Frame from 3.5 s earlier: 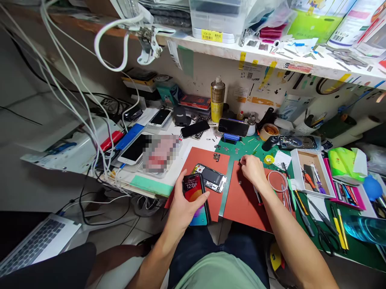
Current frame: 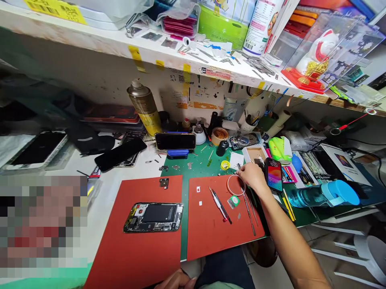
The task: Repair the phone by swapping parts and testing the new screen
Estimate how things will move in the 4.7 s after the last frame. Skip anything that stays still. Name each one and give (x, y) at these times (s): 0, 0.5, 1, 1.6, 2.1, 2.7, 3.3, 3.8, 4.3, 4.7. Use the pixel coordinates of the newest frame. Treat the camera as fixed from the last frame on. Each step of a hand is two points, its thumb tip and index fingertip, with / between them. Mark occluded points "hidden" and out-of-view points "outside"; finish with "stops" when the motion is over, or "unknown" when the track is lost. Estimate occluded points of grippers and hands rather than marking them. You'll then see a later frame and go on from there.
small SIM tray: hidden hidden (183, 245) (173, 245) (180, 253) (186, 254) (187, 251) (189, 249) (200, 241) (205, 240)
white SIM card: (200, 203) (200, 203) (200, 203) (198, 212) (191, 250) (190, 250) (188, 249) (191, 248) hidden hidden
right hand: (239, 171)/(242, 173) (233, 183)/(233, 188) (202, 216)/(197, 220) (199, 214)/(197, 217) (191, 253)/(192, 238) (196, 249)/(190, 252) (187, 253)/(188, 247) (189, 251)/(191, 241) (200, 242)/(199, 238) (203, 245)/(202, 238)

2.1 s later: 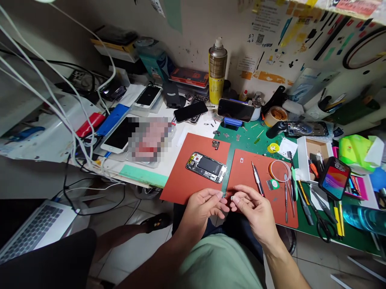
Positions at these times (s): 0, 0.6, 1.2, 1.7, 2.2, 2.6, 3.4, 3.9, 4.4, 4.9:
opened phone body without screen: (206, 167) (206, 167) (206, 167) (206, 167) (206, 167) (208, 168) (213, 183) (216, 185) (218, 184) (221, 188)
small SIM tray: (224, 195) (228, 199) (228, 197) (230, 197) (238, 196) (242, 198) (229, 188) (233, 187) (232, 186) (231, 194)
left hand: (226, 193)/(224, 198) (227, 197)/(226, 198) (228, 198)/(228, 196) (229, 199)/(227, 197) (216, 188)/(219, 181) (207, 180)/(216, 159) (219, 192)/(218, 175) (221, 193)/(218, 175) (221, 192)/(215, 171) (224, 201)/(227, 181)
right hand: (235, 199)/(233, 191) (237, 199)/(231, 199) (230, 198)/(229, 196) (231, 197)/(231, 193) (239, 196)/(237, 194) (241, 201)/(238, 196) (235, 192)/(233, 189) (236, 189)/(241, 181) (234, 188)/(236, 180) (232, 196)/(229, 191)

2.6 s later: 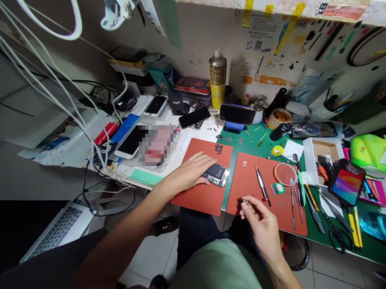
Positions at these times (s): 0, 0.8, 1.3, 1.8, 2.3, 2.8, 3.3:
opened phone body without screen: (212, 172) (216, 187) (219, 188) (221, 188) (223, 192) (223, 191) (225, 200)
small SIM tray: (245, 202) (231, 192) (234, 191) (234, 190) (233, 197) hidden hidden
left hand: (211, 183)/(219, 163) (221, 196)/(221, 179) (224, 197)/(221, 179) (224, 196)/(218, 175) (226, 205)/(230, 185) (228, 204)/(232, 186) (218, 211)/(226, 192)
right hand: (244, 205)/(241, 200) (236, 196)/(235, 192) (237, 193)/(243, 185) (236, 192)/(238, 183) (233, 200)/(232, 195) (234, 196)/(230, 194) (240, 197)/(229, 195)

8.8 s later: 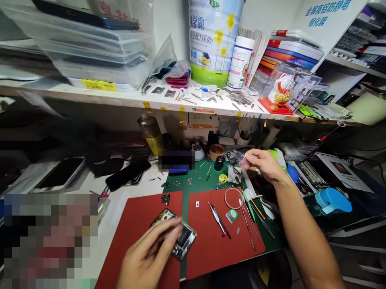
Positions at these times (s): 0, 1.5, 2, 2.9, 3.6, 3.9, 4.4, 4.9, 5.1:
small clear plastic bag: (242, 163) (216, 247) (202, 285) (213, 248) (213, 205) (236, 173) hidden hidden hidden
black flex cable part: hidden (205, 271) (197, 288) (207, 249) (248, 223) (243, 225) (236, 242) (195, 287) outside
left hand: (185, 229)/(186, 215) (217, 232)/(214, 238) (217, 250)/(215, 256) (199, 247)/(203, 257) (209, 201)/(208, 190) (241, 154)/(240, 151) (248, 209)/(246, 232) (198, 287)/outside outside
right hand: (243, 155)/(244, 163) (224, 219)/(220, 209) (219, 241)/(216, 245) (221, 239)/(221, 243) (265, 224)/(263, 226) (259, 226)/(256, 230) (247, 236)/(243, 238) (206, 279)/(202, 281) outside

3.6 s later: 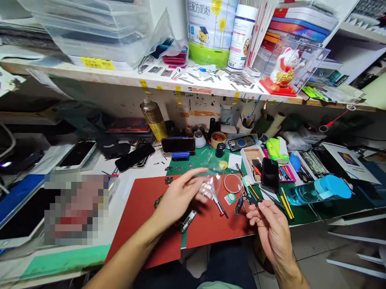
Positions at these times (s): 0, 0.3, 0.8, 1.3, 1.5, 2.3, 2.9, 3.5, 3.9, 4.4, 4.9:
small clear plastic bag: (209, 185) (234, 159) hidden hidden hidden hidden hidden hidden hidden hidden (234, 160)
black flex cable part: (242, 202) (238, 204) (230, 217) (191, 251) (183, 254) (183, 278) (184, 260) (183, 268) (186, 261) stops
left hand: (205, 180)/(206, 171) (240, 141)/(240, 138) (243, 188)/(240, 209) (194, 250)/(200, 259) (188, 254)/(194, 261) (179, 277)/(182, 288) (179, 265)/(184, 270) (180, 266)/(184, 279) (179, 265)/(186, 274) (181, 263)/(187, 275) (180, 265)/(186, 277)
right hand: (258, 203)/(258, 206) (253, 205)/(251, 209) (241, 212)/(237, 215) (202, 245)/(198, 247) (191, 261)/(189, 261) (189, 278)/(184, 286) (191, 264)/(183, 264) (191, 270)/(183, 269) (191, 264)/(183, 265) (192, 263)/(185, 264) (191, 269)/(180, 258)

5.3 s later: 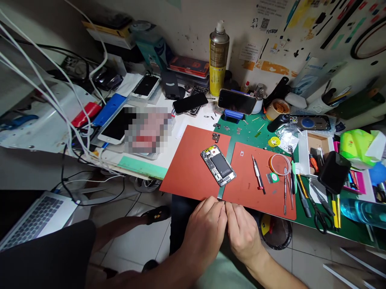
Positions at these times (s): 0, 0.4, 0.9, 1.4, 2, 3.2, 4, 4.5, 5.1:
opened phone body without screen: (218, 165) (218, 165) (218, 165) (218, 165) (220, 165) (214, 174) (213, 173) stops
black flex cable part: (225, 204) (224, 204) (220, 202) (216, 192) (237, 198) (224, 192) (221, 186) (217, 184) (216, 182)
left hand: (219, 208)/(225, 219) (220, 207)/(226, 217) (215, 196)/(214, 210) (212, 188)/(207, 199) (207, 166)/(223, 160) (205, 185)/(214, 180) (210, 190)/(219, 185) (203, 192)/(210, 187) (208, 188)/(213, 182)
right hand: (228, 214)/(223, 202) (228, 215)/(222, 201) (226, 204)/(225, 194) (216, 200)/(215, 193) (236, 199)/(232, 194) (235, 203)/(227, 193) (230, 197)/(222, 187) (226, 191)/(219, 182) (222, 187)/(215, 182)

